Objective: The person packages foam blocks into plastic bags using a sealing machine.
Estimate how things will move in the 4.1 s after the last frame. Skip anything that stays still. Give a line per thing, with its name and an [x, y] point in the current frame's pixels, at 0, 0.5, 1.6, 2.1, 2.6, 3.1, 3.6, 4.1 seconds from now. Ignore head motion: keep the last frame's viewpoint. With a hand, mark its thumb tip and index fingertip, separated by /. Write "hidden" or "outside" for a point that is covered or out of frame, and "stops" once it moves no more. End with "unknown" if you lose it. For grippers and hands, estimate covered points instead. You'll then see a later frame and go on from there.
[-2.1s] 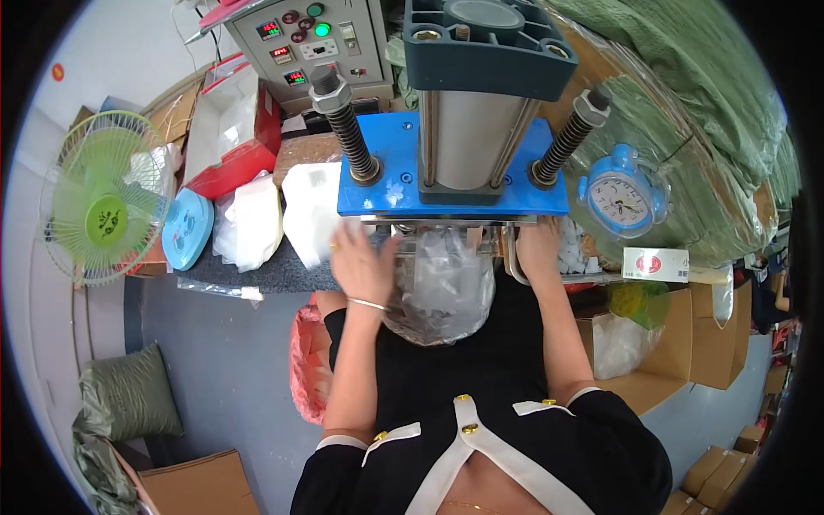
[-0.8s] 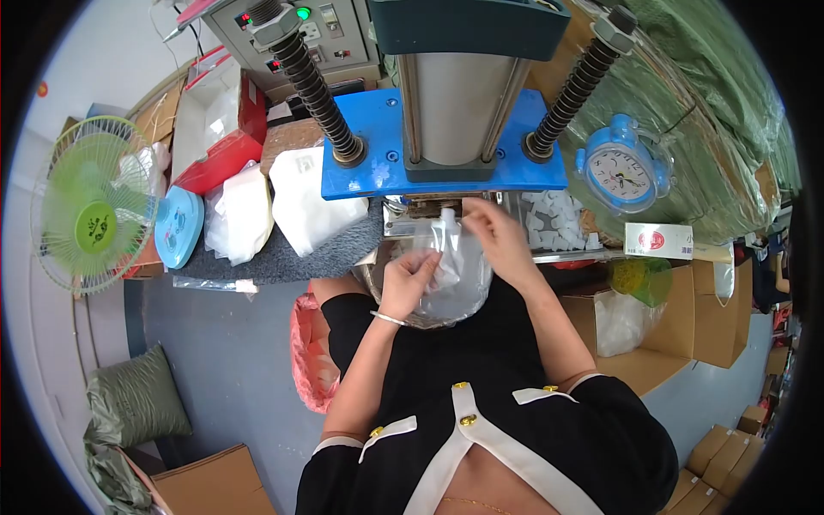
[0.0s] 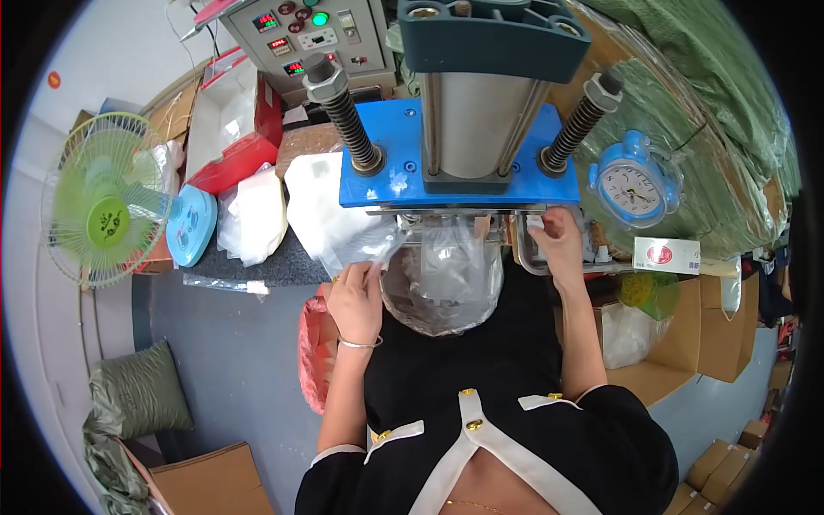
clear plastic pouch: [364, 250] [448, 268] [445, 254] [456, 254] [447, 261] hidden hidden hidden
clear plastic pouch: hidden hidden hidden hidden [369, 257] [456, 266] [457, 255] [446, 260]
white plastic spout: [534, 223] [462, 241] [452, 220] hidden hidden hidden hidden hidden
white plastic spout: hidden hidden hidden hidden [537, 222] [464, 235] hidden hidden
left hand: [374, 268]/[369, 267] [453, 274]/[453, 273] [456, 279]/[447, 277] [454, 234]/[451, 249] [380, 273]/[375, 264] [456, 270]/[453, 274] [442, 247]/[436, 255] [374, 268]/[371, 269]
right hand: [533, 225]/[539, 211] [467, 237]/[465, 229] [459, 239]/[462, 228] [549, 247]/[554, 236] [543, 218]/[545, 209] [468, 230]/[459, 222] [529, 217]/[532, 209] [531, 230]/[531, 221]

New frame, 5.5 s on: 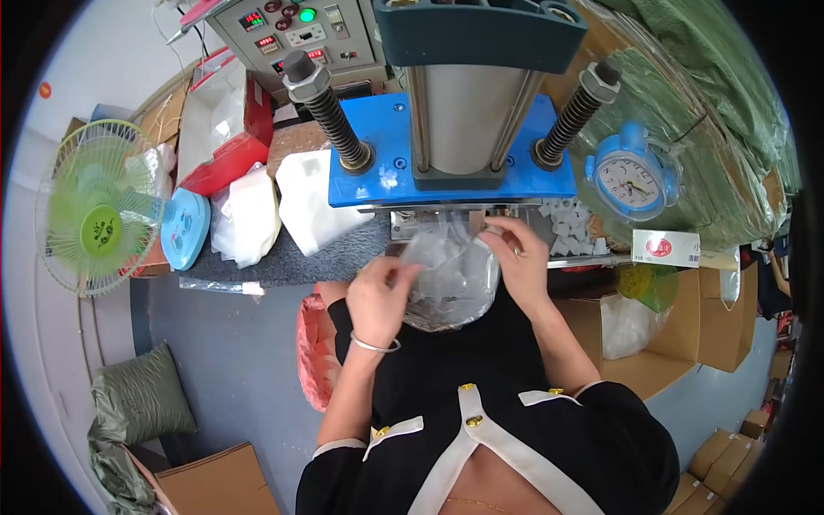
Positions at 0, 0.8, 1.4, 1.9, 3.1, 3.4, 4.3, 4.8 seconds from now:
clear plastic pouch: hidden hidden hidden hidden [371, 241] [450, 259] [455, 251] [446, 256]
white plastic spout: [491, 233] [460, 231] hidden hidden hidden hidden hidden hidden
white plastic spout: hidden hidden hidden hidden [530, 217] [478, 227] hidden hidden
left hand: [411, 266]/[399, 267] [457, 265]/[455, 267] [381, 238]/[345, 217] [442, 276]/[433, 274] [373, 256]/[370, 253] [444, 273]/[438, 273] [445, 239]/[446, 245] [393, 263]/[375, 245]
right hand: [485, 236]/[491, 223] [457, 234]/[465, 221] [532, 217]/[530, 203] [478, 238]/[468, 233] [528, 226]/[527, 213] [491, 224]/[477, 206] [534, 218]/[531, 207] [537, 202]/[533, 199]

